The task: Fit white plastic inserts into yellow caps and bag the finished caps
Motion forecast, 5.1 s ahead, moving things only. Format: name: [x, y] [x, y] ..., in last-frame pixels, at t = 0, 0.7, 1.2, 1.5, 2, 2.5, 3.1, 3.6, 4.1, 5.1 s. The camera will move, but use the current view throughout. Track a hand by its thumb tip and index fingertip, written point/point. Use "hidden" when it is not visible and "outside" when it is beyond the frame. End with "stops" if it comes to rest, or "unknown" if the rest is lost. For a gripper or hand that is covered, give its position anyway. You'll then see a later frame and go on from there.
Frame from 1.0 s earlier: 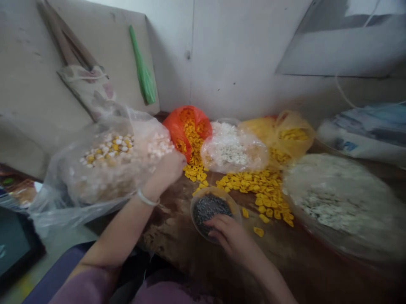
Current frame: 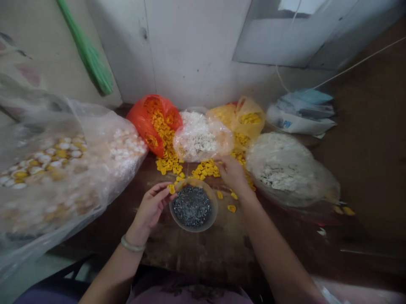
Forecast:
yellow plastic cap: [171, 189] [171, 197] [172, 204] [171, 203] [180, 210] [182, 206] [191, 207] [186, 205] [183, 204] [178, 197]
left hand: [171, 188]/[170, 185] [169, 198]/[169, 191] [171, 203]/[171, 198] [171, 203]/[171, 197] [182, 212]/[179, 207] [181, 206]/[181, 200] [188, 205]/[189, 198] [184, 203]/[186, 197] [180, 202]/[182, 195] [180, 199]/[177, 193]

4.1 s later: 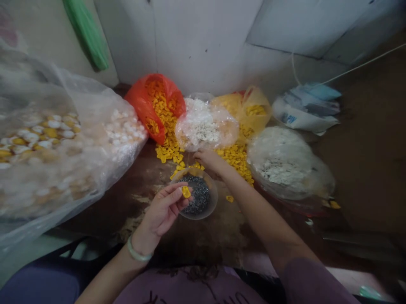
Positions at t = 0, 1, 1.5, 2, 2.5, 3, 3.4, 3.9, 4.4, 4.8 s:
yellow plastic cap: [186, 193] [182, 186] [182, 188] [183, 192] [178, 187] [190, 191] [191, 196] [204, 208] [201, 209] [201, 206]
white plastic insert: hidden hidden hidden hidden hidden hidden hidden [215, 199] [204, 202] [205, 197]
left hand: [184, 191]/[185, 184] [185, 188]/[181, 182] [185, 191]/[179, 182] [184, 196]/[184, 189] [183, 189]/[179, 183] [193, 193]/[187, 185] [195, 199]/[190, 190] [206, 211]/[205, 205] [199, 208]/[205, 208] [197, 207]/[200, 207]
right hand: [195, 159]/[192, 161] [190, 190]/[183, 194] [184, 193]/[184, 182] [184, 194]/[184, 185] [252, 170]/[248, 166] [263, 177]/[260, 175] [270, 172]/[269, 173] [224, 198]/[219, 194] [207, 201]/[202, 195] [210, 199]/[203, 191]

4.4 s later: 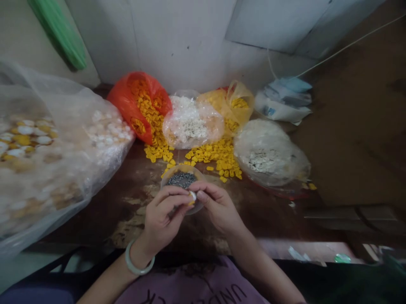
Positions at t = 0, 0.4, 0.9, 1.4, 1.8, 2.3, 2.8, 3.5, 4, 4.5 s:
yellow plastic cap: [190, 203] [190, 200] [184, 198] [188, 197] [191, 198] [193, 201] [192, 200] [190, 203] [187, 196] [187, 180]
white plastic insert: [193, 196] [193, 191] [206, 176] stops
white plastic insert: hidden hidden hidden hidden [263, 157] [200, 195] [195, 196] [193, 198] [192, 190] hidden
left hand: [188, 202]/[193, 201] [186, 202]/[189, 201] [183, 199]/[183, 199] [187, 200]/[187, 198] [189, 200]/[190, 198] [194, 201]/[193, 199] [188, 200]/[193, 200] [186, 200]/[191, 201] [186, 195]/[190, 194] [184, 182]/[186, 180]
right hand: [195, 194]/[191, 190] [197, 192]/[192, 185] [205, 179]/[202, 176] [249, 162]/[243, 159] [258, 158]/[255, 154] [206, 197]/[199, 190] [196, 198]/[192, 188] [194, 199]/[193, 192] [192, 193]/[192, 188] [266, 159]/[266, 161]

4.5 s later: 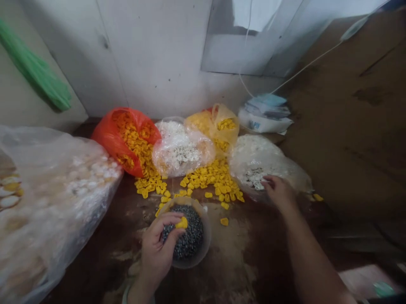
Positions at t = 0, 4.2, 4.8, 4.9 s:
yellow plastic cap: [181, 223] hidden outside outside
white plastic insert: hidden [257, 198] [209, 287] [207, 282]
right hand: [263, 178]/[264, 179] [258, 187]/[248, 189] [205, 265]/[196, 256] [208, 267]/[196, 261]

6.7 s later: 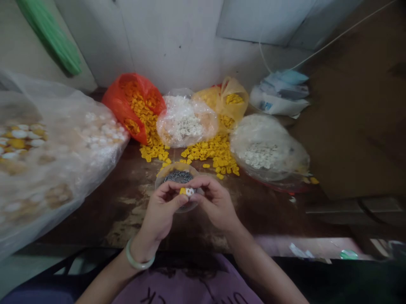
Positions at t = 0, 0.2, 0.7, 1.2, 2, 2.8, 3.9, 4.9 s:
yellow plastic cap: [183, 193] [182, 192] [148, 185] [139, 193] stops
white plastic insert: [190, 193] [188, 194] [152, 184] [143, 193] stops
yellow plastic cap: hidden hidden hidden hidden [177, 188] [181, 195] [169, 188] [177, 195]
left hand: [191, 195]/[184, 188] [191, 197]/[183, 189] [154, 187]/[152, 183] [147, 164]/[147, 164] [182, 191]/[179, 181] [183, 196]/[178, 193] [169, 189]/[168, 182] [175, 194]/[172, 190]
right hand: [188, 195]/[189, 188] [189, 193]/[187, 193] [193, 189]/[189, 183] [182, 191]/[182, 195] [183, 182]/[178, 182] [187, 190]/[175, 185] [179, 189]/[179, 194] [188, 185]/[173, 182]

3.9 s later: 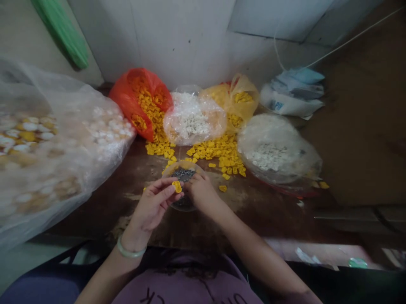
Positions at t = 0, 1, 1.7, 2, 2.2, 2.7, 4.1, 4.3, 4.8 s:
yellow plastic cap: [177, 187] [184, 194] [187, 191] [187, 192] [185, 193] [185, 193] [181, 188] stops
yellow plastic cap: [212, 165] [212, 165] [212, 165] [212, 165] [209, 170] [201, 184] [190, 186] [193, 182] [186, 186]
left hand: [177, 188]/[175, 180] [183, 194]/[180, 189] [186, 191]/[184, 184] [186, 192]/[184, 184] [184, 194]/[184, 186] [183, 194]/[182, 185] [180, 189]/[179, 182] [179, 190]/[179, 182] [178, 192]/[176, 185]
right hand: [184, 188]/[184, 192] [196, 185]/[181, 180] [222, 188]/[217, 185] [216, 168]/[211, 166] [210, 167]/[206, 165] [204, 186]/[201, 180] [190, 190]/[189, 181] [192, 185]/[189, 184] [183, 189]/[184, 185]

